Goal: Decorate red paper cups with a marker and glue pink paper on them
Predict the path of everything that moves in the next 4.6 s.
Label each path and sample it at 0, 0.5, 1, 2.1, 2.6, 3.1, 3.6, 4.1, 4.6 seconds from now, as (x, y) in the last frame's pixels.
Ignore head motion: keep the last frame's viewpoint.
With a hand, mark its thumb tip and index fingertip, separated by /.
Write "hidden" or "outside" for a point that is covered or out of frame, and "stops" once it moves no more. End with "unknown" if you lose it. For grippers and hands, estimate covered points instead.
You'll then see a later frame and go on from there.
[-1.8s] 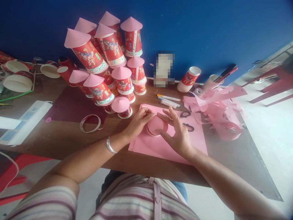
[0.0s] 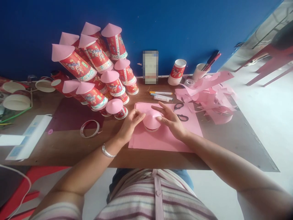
left hand: (145, 113)/(140, 117) (147, 117)/(142, 109) (151, 126)/(150, 111) (149, 108)/(147, 110) (151, 107)/(148, 112) (148, 110)/(146, 110) (149, 120)/(148, 112) (145, 114)/(146, 106) (149, 125)/(150, 106)
right hand: (157, 116)/(157, 100) (157, 121)/(162, 99) (152, 125)/(160, 100) (152, 124)/(157, 99) (152, 124)/(158, 99) (153, 124)/(158, 100) (150, 126)/(155, 100) (154, 122)/(158, 99) (155, 123)/(161, 100)

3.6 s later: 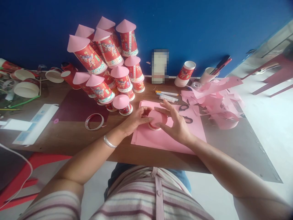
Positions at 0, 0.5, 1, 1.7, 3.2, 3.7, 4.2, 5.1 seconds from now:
left hand: (154, 118)/(153, 110) (151, 111)/(152, 104) (154, 122)/(156, 104) (155, 108)/(153, 110) (154, 112)/(153, 109) (153, 111)/(152, 108) (154, 116)/(151, 107) (156, 123)/(159, 109)
right hand: (155, 124)/(162, 99) (159, 121)/(166, 98) (159, 121)/(169, 99) (158, 123)/(167, 99) (162, 116)/(162, 98) (164, 115)/(164, 98) (161, 121)/(166, 97) (158, 122)/(165, 99)

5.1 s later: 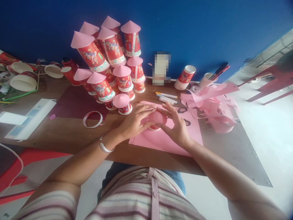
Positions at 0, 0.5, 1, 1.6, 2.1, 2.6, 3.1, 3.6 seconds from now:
red paper cup with pink cone roof: (155, 120) (156, 120) (156, 120) (150, 119) (113, 95) (117, 93) stops
right hand: (157, 123)/(165, 101) (157, 122)/(167, 100) (156, 123)/(166, 97) (162, 118)/(171, 96) (156, 123)/(157, 109) (155, 128)/(152, 118) (154, 129)/(151, 121) (154, 129)/(150, 122)

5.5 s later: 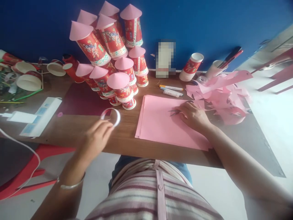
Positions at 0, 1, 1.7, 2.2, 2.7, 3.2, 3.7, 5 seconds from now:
thin white tape roll: (110, 117) (151, 130) (150, 129) (150, 129) (151, 130) (150, 129) (153, 127) (153, 128)
left hand: (114, 130)/(116, 127) (147, 139)/(159, 122) (145, 139)/(158, 120) (133, 131)/(137, 126) (137, 141)/(142, 136) (134, 137)/(138, 134) (133, 136)/(138, 134) (151, 136)/(152, 123)
right hand: (182, 112)/(174, 108) (184, 111)/(175, 109) (184, 112)/(176, 108) (167, 126)/(161, 115) (152, 140)/(147, 118) (151, 139)/(146, 118) (153, 137)/(150, 116) (150, 140)/(152, 111)

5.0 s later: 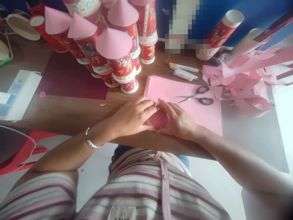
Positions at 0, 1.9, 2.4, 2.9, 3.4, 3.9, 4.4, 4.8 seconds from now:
white marker with yellow end: (185, 67) (185, 67) (185, 67) (185, 67) (185, 67) (190, 63) (196, 70) (185, 94)
yellow marker cap: (173, 64) (173, 64) (173, 64) (173, 64) (173, 64) (176, 60) (177, 69) (165, 98)
left hand: (154, 127)/(156, 112) (151, 126)/(152, 113) (152, 125)/(155, 112) (151, 125)/(155, 112) (152, 124)/(156, 111) (153, 125)/(156, 111) (160, 112)/(161, 102) (164, 99)/(163, 98)

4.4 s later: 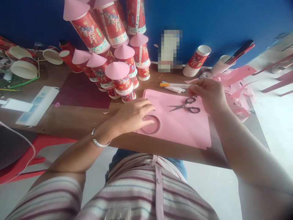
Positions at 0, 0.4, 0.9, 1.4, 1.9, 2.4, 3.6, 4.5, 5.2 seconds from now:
white marker with yellow end: (178, 85) (169, 102) (182, 100) (176, 101) (172, 103) (172, 103) (139, 104) (156, 103) (173, 117)
yellow marker cap: (164, 84) (154, 106) (126, 114) stops
left hand: (153, 117)/(154, 110) (155, 107)/(155, 106) (126, 114)/(127, 114) (142, 134)/(146, 129) (152, 139)/(157, 132) (160, 152)/(163, 126) (158, 152)/(163, 126) stops
right hand: (186, 86)/(190, 88) (178, 100)/(178, 102) (187, 94)/(189, 99) (182, 96)/(184, 101) (178, 98)/(180, 103) (177, 98)/(178, 103) (131, 102)/(141, 106) (154, 97)/(158, 103) (173, 116)/(172, 119)

